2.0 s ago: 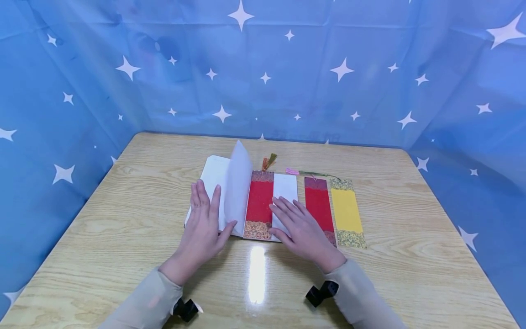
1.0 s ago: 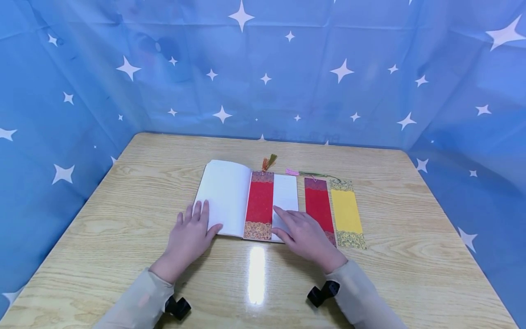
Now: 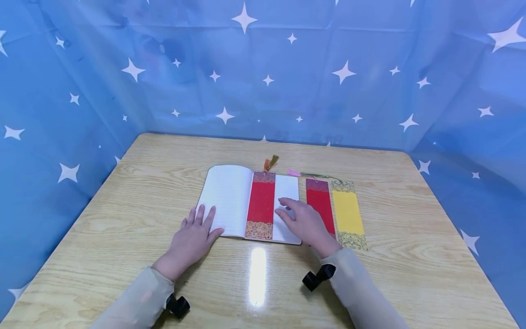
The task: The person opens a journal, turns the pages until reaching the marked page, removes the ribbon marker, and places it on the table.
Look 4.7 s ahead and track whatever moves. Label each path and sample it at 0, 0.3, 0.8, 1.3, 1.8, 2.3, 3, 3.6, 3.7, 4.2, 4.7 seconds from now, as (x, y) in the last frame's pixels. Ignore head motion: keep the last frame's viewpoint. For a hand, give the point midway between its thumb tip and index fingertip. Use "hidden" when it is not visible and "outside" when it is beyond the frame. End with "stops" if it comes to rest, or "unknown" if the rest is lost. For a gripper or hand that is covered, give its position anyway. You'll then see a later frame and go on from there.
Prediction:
red bookmark with orange tassel: (261, 206) (261, 206) (261, 206) (259, 205) (265, 203) (271, 201) (290, 194) (308, 193) (312, 195) (330, 194) (344, 199)
right hand: (283, 207) (281, 205) (278, 203) (276, 203) (280, 198) (286, 194) (306, 189) (326, 189) (330, 189) (346, 190) (362, 193)

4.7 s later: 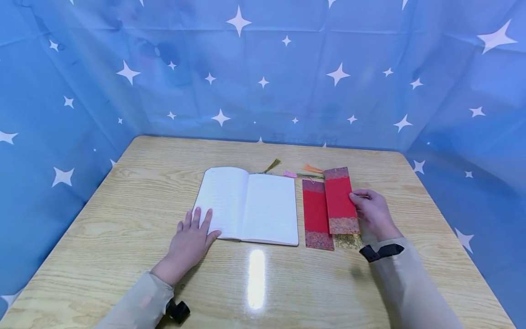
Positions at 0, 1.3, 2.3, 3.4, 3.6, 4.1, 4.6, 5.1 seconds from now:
red bookmark with orange tassel: (340, 199) (369, 210) stops
right hand: (358, 193) (386, 205) (392, 214) (369, 214) (360, 213) (342, 215) (321, 221) (304, 229)

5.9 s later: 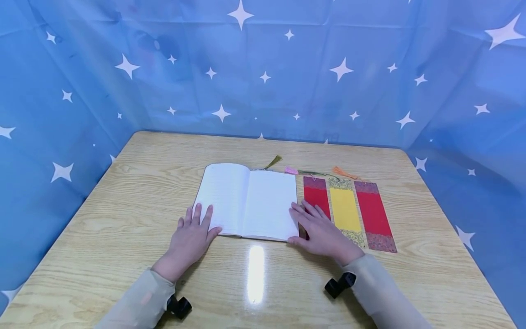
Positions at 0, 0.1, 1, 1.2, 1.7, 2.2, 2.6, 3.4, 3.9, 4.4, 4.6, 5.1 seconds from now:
left hand: (221, 218) (222, 218) (225, 217) (226, 216) (238, 216) (253, 218) (253, 214) (227, 205) (229, 208) (231, 215) stops
right hand: (295, 225) (294, 226) (292, 221) (290, 226) (288, 219) (283, 215) (285, 209) (292, 211) (293, 219) (293, 224) stops

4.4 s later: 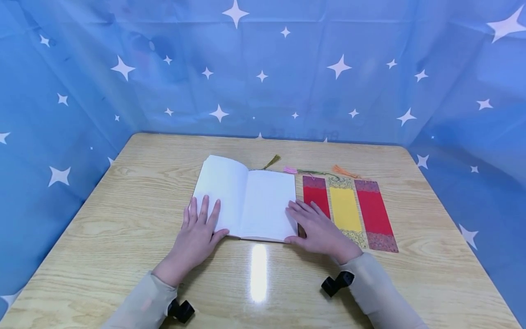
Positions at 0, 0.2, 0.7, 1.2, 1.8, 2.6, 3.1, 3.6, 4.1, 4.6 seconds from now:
left hand: (229, 217) (229, 218) (229, 220) (232, 221) (237, 221) (238, 218) (239, 214) (229, 209) (216, 208) (222, 216)
right hand: (292, 225) (292, 224) (291, 225) (290, 221) (285, 220) (280, 212) (278, 212) (276, 210) (274, 209) (274, 198)

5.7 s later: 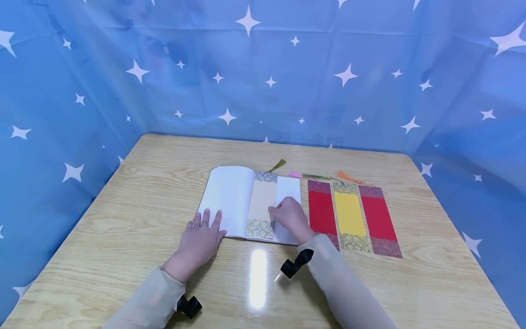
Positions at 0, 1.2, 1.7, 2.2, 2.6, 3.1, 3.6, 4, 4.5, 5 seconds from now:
cream bookmark with olive tassel: (263, 205) (273, 204) (279, 201) (301, 190) (313, 188) (326, 188) (343, 190) (356, 193) (369, 196) (385, 205)
right hand: (279, 213) (289, 208) (298, 205) (320, 197) (331, 195) (345, 194) (362, 197) (374, 199) (387, 203) (404, 209)

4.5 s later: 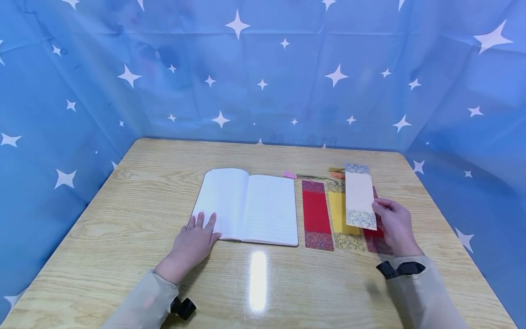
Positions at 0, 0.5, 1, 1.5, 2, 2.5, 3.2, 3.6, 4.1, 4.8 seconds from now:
journal with gray-brown cover: (245, 207) (245, 208) (245, 208) (245, 208) (245, 208) (244, 206) (249, 203) (266, 204) (269, 205) (270, 209)
cream bookmark with olive tassel: (360, 195) (376, 203) (392, 209) (404, 218) (405, 222) (402, 224) stops
left hand: (223, 225) (223, 225) (223, 225) (223, 226) (220, 227) (216, 225) (222, 208) (239, 209) (258, 234) (260, 239)
right hand: (380, 201) (396, 207) (413, 214) (426, 222) (430, 228) (429, 230) (401, 222) (375, 217) (335, 225) (301, 229)

